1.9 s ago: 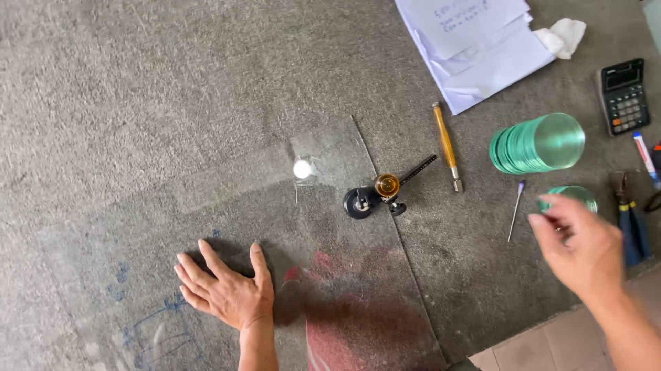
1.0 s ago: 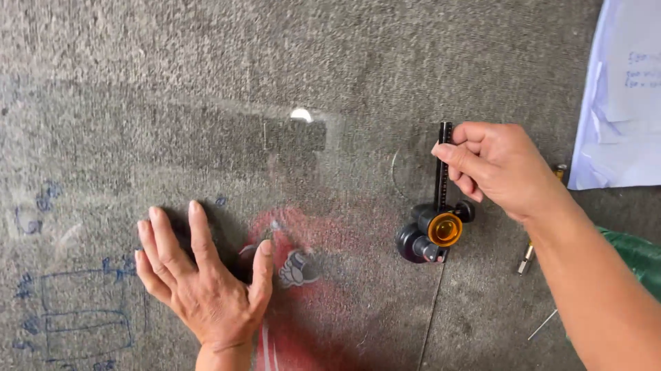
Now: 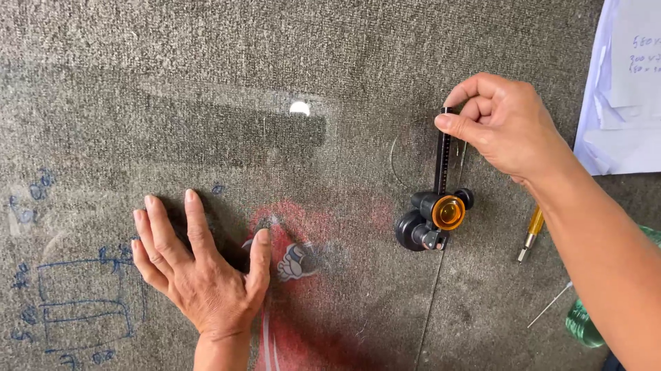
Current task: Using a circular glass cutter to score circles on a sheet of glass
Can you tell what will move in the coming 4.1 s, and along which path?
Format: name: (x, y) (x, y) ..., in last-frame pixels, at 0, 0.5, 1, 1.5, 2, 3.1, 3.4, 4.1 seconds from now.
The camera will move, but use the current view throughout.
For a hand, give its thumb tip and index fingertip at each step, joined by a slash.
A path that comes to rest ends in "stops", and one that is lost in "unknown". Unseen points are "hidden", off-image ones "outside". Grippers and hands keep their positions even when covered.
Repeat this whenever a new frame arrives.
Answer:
black circular glass cutter with amber oil cup: (441, 208) (457, 228) (384, 251) (375, 280) hidden (431, 198) (453, 210) (429, 192)
left hand: (271, 231)/(189, 196) (262, 235)/(184, 199) (257, 238)/(179, 201) (256, 239)/(177, 204) (250, 257)/(167, 209) (261, 239)/(180, 200) (307, 248)/(235, 196) (397, 235)/(386, 208)
right hand: (436, 122)/(448, 110) (506, 194)/(512, 201) (360, 311)/(386, 329) (376, 291)/(375, 258) unknown

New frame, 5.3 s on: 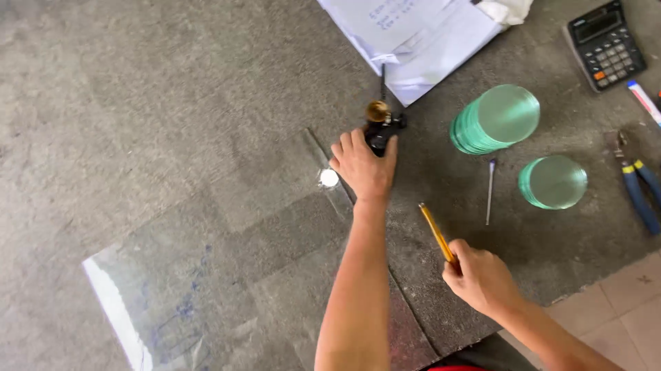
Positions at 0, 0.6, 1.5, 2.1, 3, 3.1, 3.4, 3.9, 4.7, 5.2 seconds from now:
black circular glass cutter with amber oil cup: (380, 115) (375, 114) (375, 114) (387, 128) (388, 265) (385, 266) (380, 257) (381, 246) (357, 237) (343, 235)
yellow pen-style glass cutter: (442, 243) (359, 219) (424, 210) stops
left hand: (394, 138)/(362, 133) (256, 266)/(218, 265) (252, 264)/(215, 262) (266, 255)/(229, 253) (367, 293)/(350, 253) (362, 289)/(347, 251) (367, 273)/(341, 249) (362, 276)/(341, 244) (366, 272)/(339, 241) (365, 268)/(339, 241)
right hand: (448, 261)/(454, 258) (371, 229)/(374, 227) (430, 175)/(426, 165) (410, 116)/(401, 112) (406, 276)/(401, 276) (402, 273)/(398, 272) (423, 259)/(422, 250) (415, 216)/(415, 212) (358, 183)/(365, 189) (325, 186)/(332, 188)

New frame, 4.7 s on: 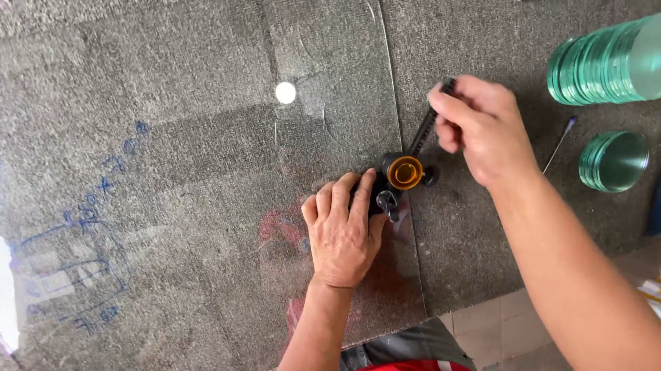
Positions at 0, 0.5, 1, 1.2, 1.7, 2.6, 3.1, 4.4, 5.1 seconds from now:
black circular glass cutter with amber oil cup: (405, 171) (392, 162) (401, 162) (418, 176) (425, 193) (419, 193) (423, 189) (430, 191) (420, 196)
left hand: (386, 217)/(370, 171) (391, 213)/(369, 170) (389, 214)/(372, 168) (384, 214)/(372, 169) (376, 217)/(371, 172) (371, 216)/(371, 169) (375, 215)/(370, 169) (385, 211)/(369, 167) (384, 211)/(367, 171)
right hand: (433, 93)/(436, 105) (383, 82)/(392, 88) (409, 82)/(410, 85) (463, 117)/(462, 117) (481, 180)/(475, 173) (477, 178)/(473, 170) (476, 178)/(485, 168) (442, 183)/(441, 164) (396, 221)/(407, 189)

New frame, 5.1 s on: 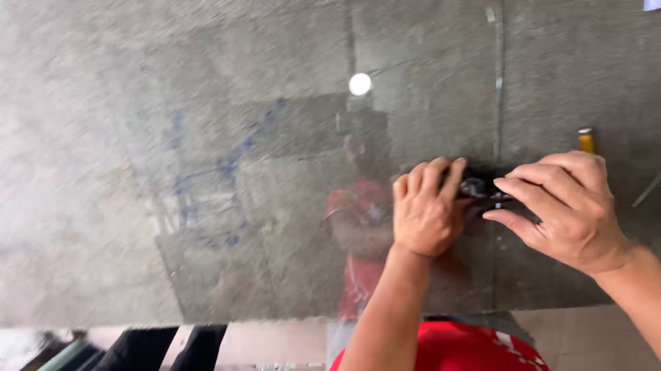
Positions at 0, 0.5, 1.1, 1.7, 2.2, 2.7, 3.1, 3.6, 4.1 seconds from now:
black circular glass cutter with amber oil cup: (511, 193) (496, 185) (495, 182) (499, 186) (505, 181) (480, 152) stops
left hand: (471, 202)/(461, 162) (468, 203)/(463, 159) (471, 204)/(460, 159) (330, 128)/(287, 107) (351, 103)/(290, 87) (350, 102)/(284, 87) (349, 102)/(286, 87) (351, 102)/(287, 85) (359, 105)/(294, 87)
right hand: (487, 209)/(503, 181) (470, 188)/(481, 179) (479, 156)/(497, 160) (581, 210)/(586, 200) (561, 166)/(573, 151) (489, 91)/(494, 67) (488, 86)/(488, 70) (501, 76)/(510, 58) (644, 182)/(650, 182)

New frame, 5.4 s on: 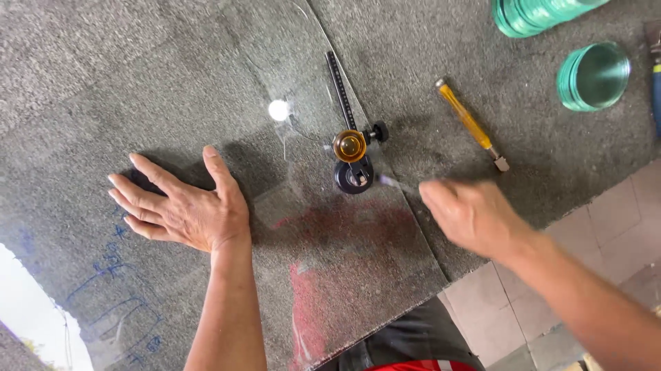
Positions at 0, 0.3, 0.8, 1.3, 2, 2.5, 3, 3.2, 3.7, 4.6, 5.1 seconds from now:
black circular glass cutter with amber oil cup: (350, 144) (350, 144) (350, 144) (350, 144) (350, 144) (350, 144) (350, 144) (350, 144) (351, 145) (398, 196) (344, 211)
thin metal swab with purple tip: (408, 189) (357, 223) (335, 178) (405, 190) (391, 169) (577, 102) (533, 99) stops
right hand: (429, 189)/(434, 207) (373, 235)/(374, 241) (338, 204)/(335, 211) (427, 220)/(419, 224) (431, 181)/(428, 197) (562, 121)/(558, 124) (422, 96)/(424, 101) (344, 80)/(358, 84) (327, 75)/(340, 67) (423, 217)/(435, 222) (343, 257)/(372, 256)

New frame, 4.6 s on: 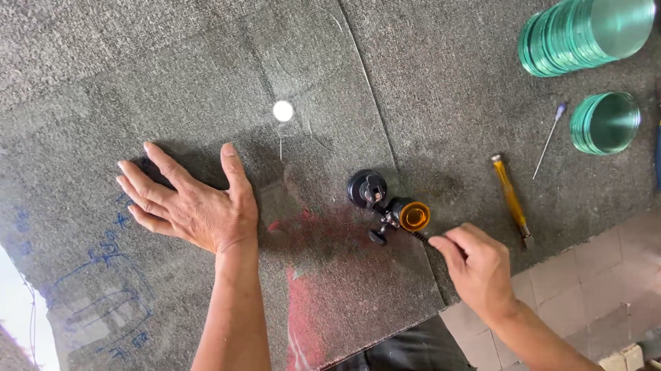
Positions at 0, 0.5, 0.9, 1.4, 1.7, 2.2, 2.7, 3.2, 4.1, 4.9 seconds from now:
black circular glass cutter with amber oil cup: (407, 216) (354, 228) (333, 238) (335, 232) (346, 202) (383, 154) (383, 157) (388, 155) (454, 91) (453, 90)
yellow pen-style glass cutter: (512, 201) (512, 201) (512, 201) (512, 201) (512, 201) (512, 201) (512, 201) (512, 201) (508, 193) (415, 198)
left hand: (229, 146)/(145, 146) (224, 147)/(140, 146) (203, 158)/(125, 156) (180, 180)/(108, 171) (174, 186)/(105, 175) (190, 167)/(119, 161) (344, 210)/(298, 159) (368, 199)/(355, 173) (453, 139)/(426, 112) (271, 226)/(213, 215)
right hand: (430, 240)/(441, 247) (349, 274)/(378, 276) (345, 244)/(320, 214) (340, 238)/(306, 223) (311, 202)/(306, 142) (376, 136)/(413, 87) (373, 202)/(362, 164) (360, 182)/(373, 177) (501, 204)/(514, 200) (428, 212)/(425, 202)

